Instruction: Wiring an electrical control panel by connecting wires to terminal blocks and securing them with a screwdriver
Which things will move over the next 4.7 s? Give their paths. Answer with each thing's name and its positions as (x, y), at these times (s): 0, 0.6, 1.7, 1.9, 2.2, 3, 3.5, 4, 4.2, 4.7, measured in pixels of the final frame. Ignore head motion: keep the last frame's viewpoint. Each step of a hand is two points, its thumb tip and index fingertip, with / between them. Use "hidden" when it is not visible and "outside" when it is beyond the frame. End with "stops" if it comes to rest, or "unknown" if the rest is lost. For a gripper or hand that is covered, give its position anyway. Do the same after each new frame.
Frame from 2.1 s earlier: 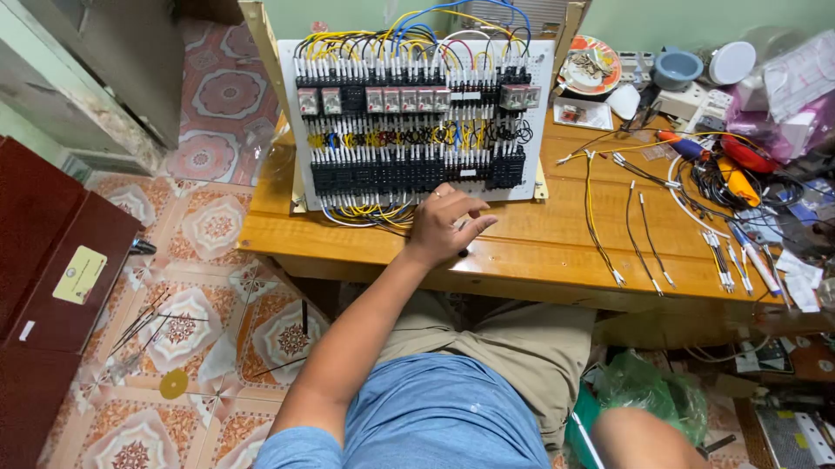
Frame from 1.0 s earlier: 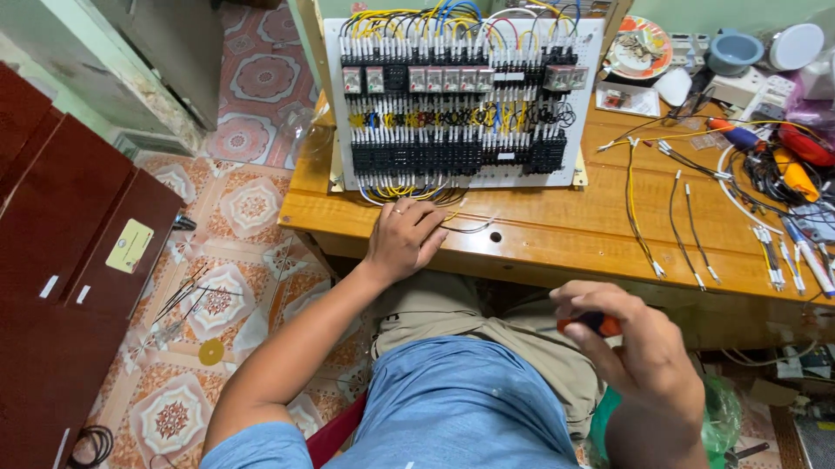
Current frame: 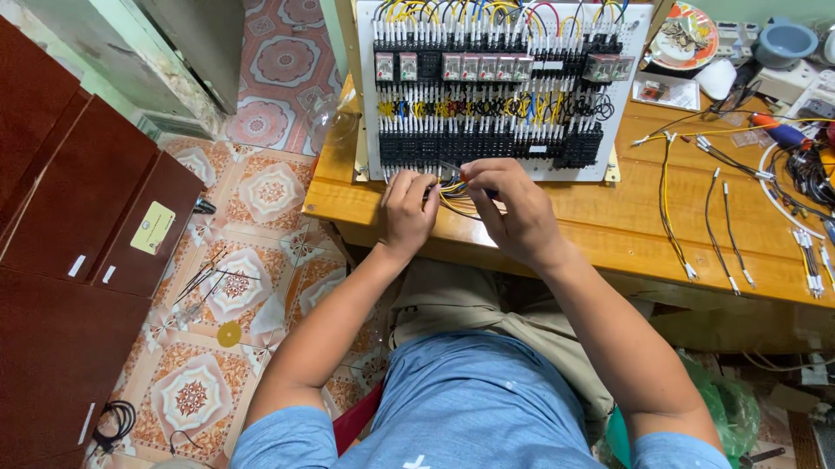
orange and blue screwdriver: (480, 185) hidden hidden hidden hidden hidden hidden (436, 177) (430, 177) hidden
left hand: (435, 186)/(434, 182) (424, 183)/(422, 190) (425, 188)/(423, 189) (422, 192)/(419, 192) (423, 194)/(419, 197) (419, 201)/(414, 204) (419, 198)/(418, 204) stops
right hand: (468, 187)/(469, 188) (429, 210)/(427, 195) (445, 198)/(435, 189) (443, 202)/(430, 190) (443, 202)/(430, 186) (438, 205)/(421, 188) (442, 201)/(432, 193) (440, 182)/(446, 173) (434, 183)/(442, 176) (434, 185)/(441, 184)

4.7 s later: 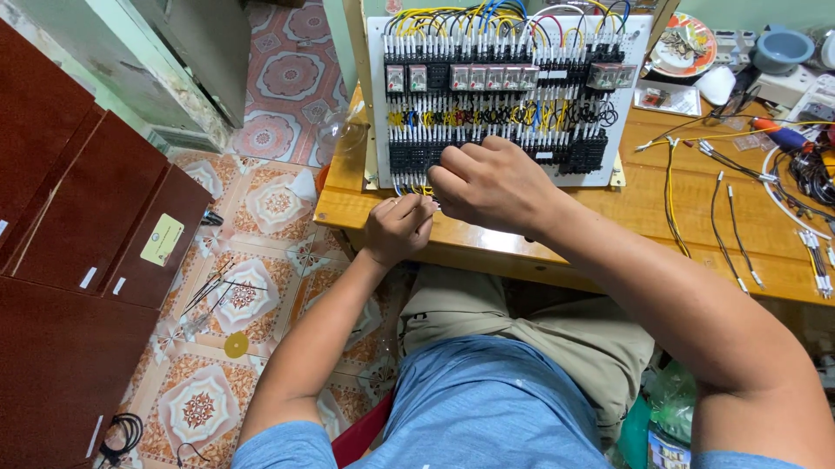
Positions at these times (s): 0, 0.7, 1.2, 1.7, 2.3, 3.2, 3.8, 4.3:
left hand: (426, 204)/(429, 213) (417, 211)/(415, 214) (417, 213)/(414, 216) (397, 240)/(395, 244) (396, 246)/(393, 251) (396, 248)/(393, 253) (419, 208)/(416, 214) (437, 207)/(437, 210)
right hand: (445, 186)/(451, 185) (416, 207)/(411, 196) (408, 214)/(400, 202) (425, 199)/(417, 185) (426, 199)/(415, 187) (421, 202)/(410, 194) (420, 200)/(410, 191) (453, 186)/(466, 169)

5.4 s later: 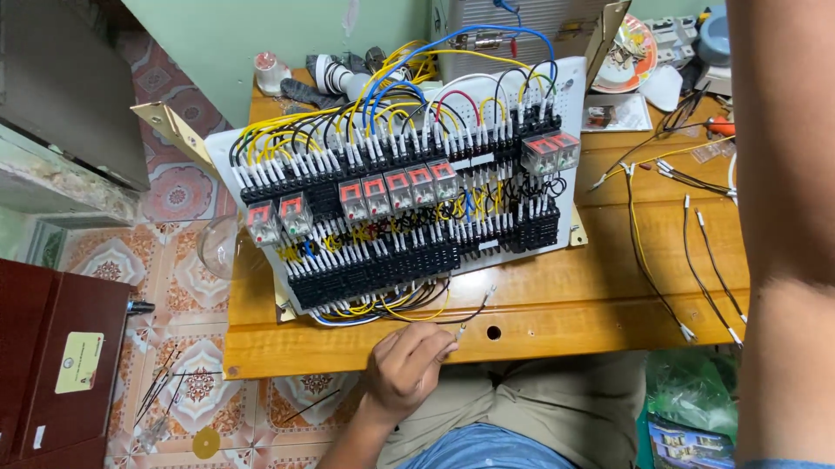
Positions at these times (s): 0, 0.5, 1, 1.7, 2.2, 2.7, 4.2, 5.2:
orange and blue screwdriver: hidden hidden (708, 17) (596, 331) (593, 332) (598, 337) (608, 343) outside
short yellow wire with white ends: (458, 335) (460, 336) (466, 341) (548, 337) (546, 337) (547, 345) (556, 334) outside
left hand: (454, 340)/(448, 338) (456, 341)/(452, 340) (447, 343)/(456, 347) (542, 329)/(538, 326) (547, 332)/(531, 325) (538, 328)/(530, 323) (535, 321)/(535, 320) (547, 336)/(547, 317)

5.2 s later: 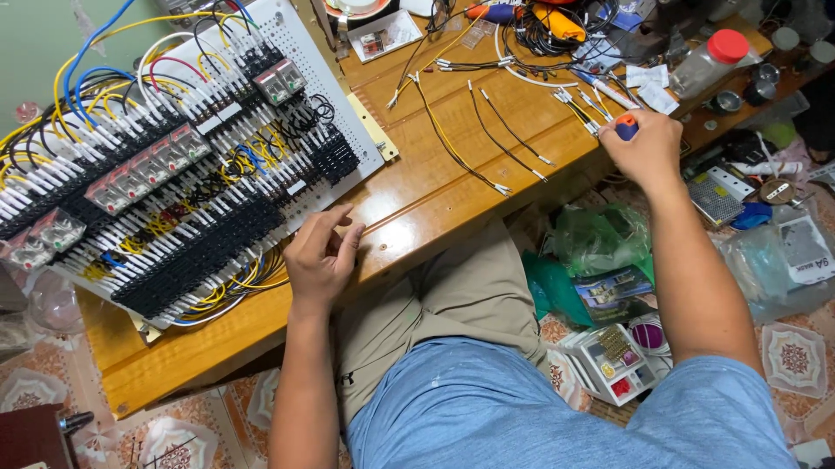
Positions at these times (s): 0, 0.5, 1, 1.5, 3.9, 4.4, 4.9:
orange and blue screwdriver: (628, 128) (599, 51) hidden hidden hidden (470, 248) (457, 323)
left hand: (360, 224)/(349, 206) (371, 232)/(361, 222) (372, 238)/(363, 222) (374, 237)/(361, 224) (373, 241)/(365, 230) (342, 285)/(332, 278) (228, 301)/(212, 302)
right hand: (606, 134)/(611, 131) (568, 50)/(577, 40) unknown

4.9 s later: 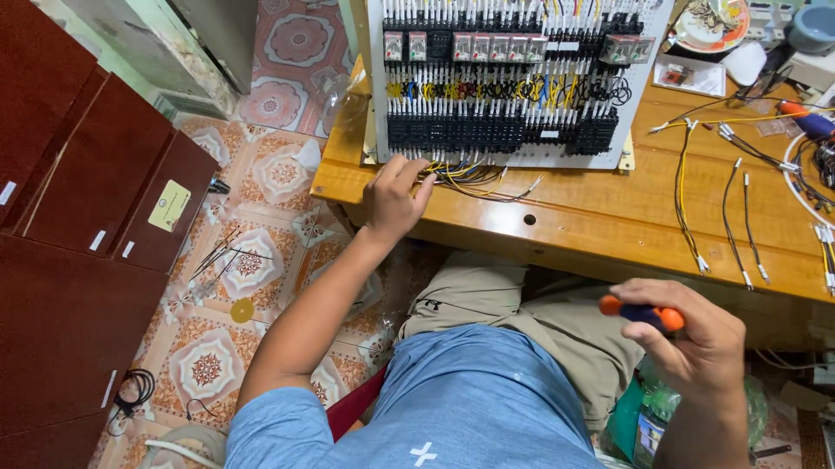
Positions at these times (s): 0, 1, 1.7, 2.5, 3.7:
orange and blue screwdriver: (642, 314) (487, 192) hidden hidden hidden
right hand: (622, 329)/(623, 299) (460, 192)/(465, 176) (426, 196)/(416, 177) (447, 186)/(437, 173) (440, 190)/(434, 178)

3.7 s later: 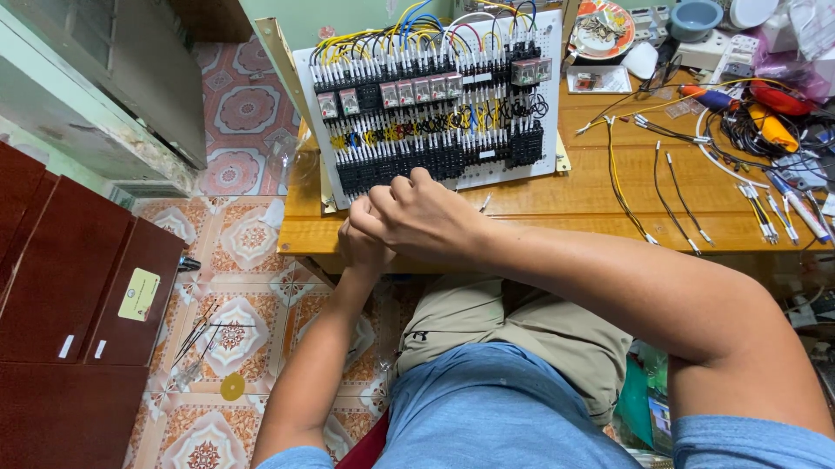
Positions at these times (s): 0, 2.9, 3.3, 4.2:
orange and blue screwdriver: hidden hidden (486, 174) (386, 209)
left hand: (390, 217)/(380, 209) (400, 200)/(394, 198) (400, 209)/(394, 212) (386, 219)/(386, 226)
right hand: (389, 222)/(381, 212) outside (462, 184)/(475, 167) (374, 217)/(372, 202)

